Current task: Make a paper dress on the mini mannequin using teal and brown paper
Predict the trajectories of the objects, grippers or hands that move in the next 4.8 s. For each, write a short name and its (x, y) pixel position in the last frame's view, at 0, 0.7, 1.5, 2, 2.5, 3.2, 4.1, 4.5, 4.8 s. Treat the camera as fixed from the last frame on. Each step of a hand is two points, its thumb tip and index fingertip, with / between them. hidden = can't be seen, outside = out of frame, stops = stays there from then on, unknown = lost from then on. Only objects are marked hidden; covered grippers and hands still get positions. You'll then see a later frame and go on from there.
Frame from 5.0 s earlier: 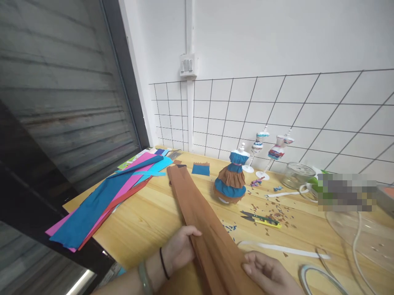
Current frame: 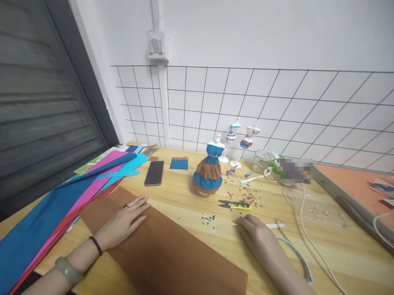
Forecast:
long brown paper sheet: (163, 247) (146, 231) stops
white tape strip: (249, 225) (219, 236) (213, 217) (222, 211) (221, 214) (213, 211) (211, 208) (209, 206) (205, 202)
thin white tape roll: (292, 260) (292, 260) (274, 257) (282, 256) (285, 250) stops
yellow thread snips: (236, 205) (236, 205) (236, 205) (236, 205) (236, 205) (242, 200) (246, 211) (242, 210) (245, 201)
left hand: (144, 217)/(151, 204) (229, 223)/(226, 234) (212, 217)/(214, 215) (209, 209)/(220, 211) (210, 214)/(220, 218) (211, 206)/(212, 207) (209, 205)/(211, 206) (209, 204)/(211, 205) (207, 202)/(209, 202)
right hand: (243, 223)/(236, 225) (224, 261)/(212, 252) (260, 242)/(257, 247) (257, 234)/(250, 230) (261, 223)/(254, 219) (248, 204)/(243, 201) (250, 216)/(257, 217) (243, 212)/(248, 211) (245, 206)/(253, 206)

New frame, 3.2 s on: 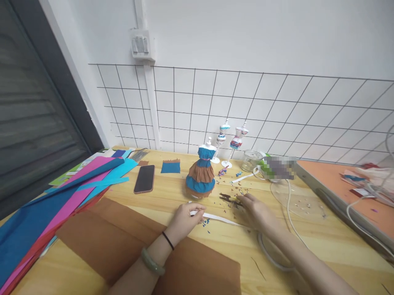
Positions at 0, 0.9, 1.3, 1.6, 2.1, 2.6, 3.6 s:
white tape strip: (208, 216) (206, 212) (205, 211) (201, 207) (209, 219) (194, 235) (238, 182)
yellow thread snips: (235, 201) (240, 213) (236, 211) (239, 201) (241, 210) stops
left hand: (206, 210)/(207, 210) (203, 209)/(206, 210) (203, 208)/(205, 208) (201, 206)/(203, 206) (209, 219)/(214, 205) (194, 209)/(198, 207) (191, 199)/(195, 196)
right hand: (241, 204)/(236, 201) (243, 217)/(251, 217) (237, 214)/(242, 211) (239, 207)/(246, 206) (225, 218)/(218, 205) (209, 232)/(208, 242) unknown

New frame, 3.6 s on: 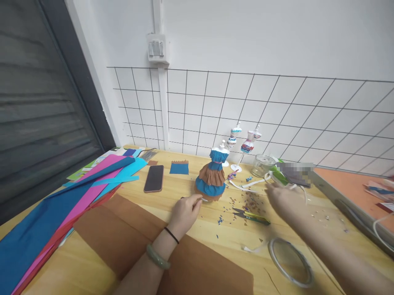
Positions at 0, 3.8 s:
long brown paper sheet: (151, 242) (175, 229)
left hand: (201, 202)/(205, 199) (162, 175)/(158, 168)

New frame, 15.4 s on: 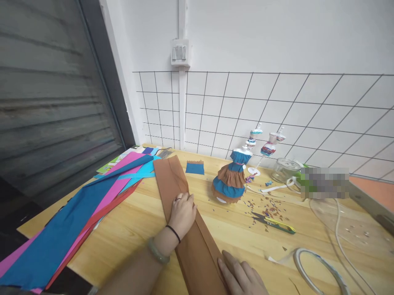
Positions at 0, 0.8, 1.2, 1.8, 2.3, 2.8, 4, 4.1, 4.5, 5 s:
left hand: (194, 205)/(194, 197) (195, 206)/(194, 200) (194, 205)/(191, 197) (193, 205)/(187, 193) (198, 205)/(191, 193) (198, 204)/(189, 192) stops
right hand: (223, 286)/(219, 261) (227, 284)/(221, 262) (233, 278)/(219, 262) (232, 279)/(220, 263) (228, 284)/(220, 264) (232, 282)/(222, 256) unknown

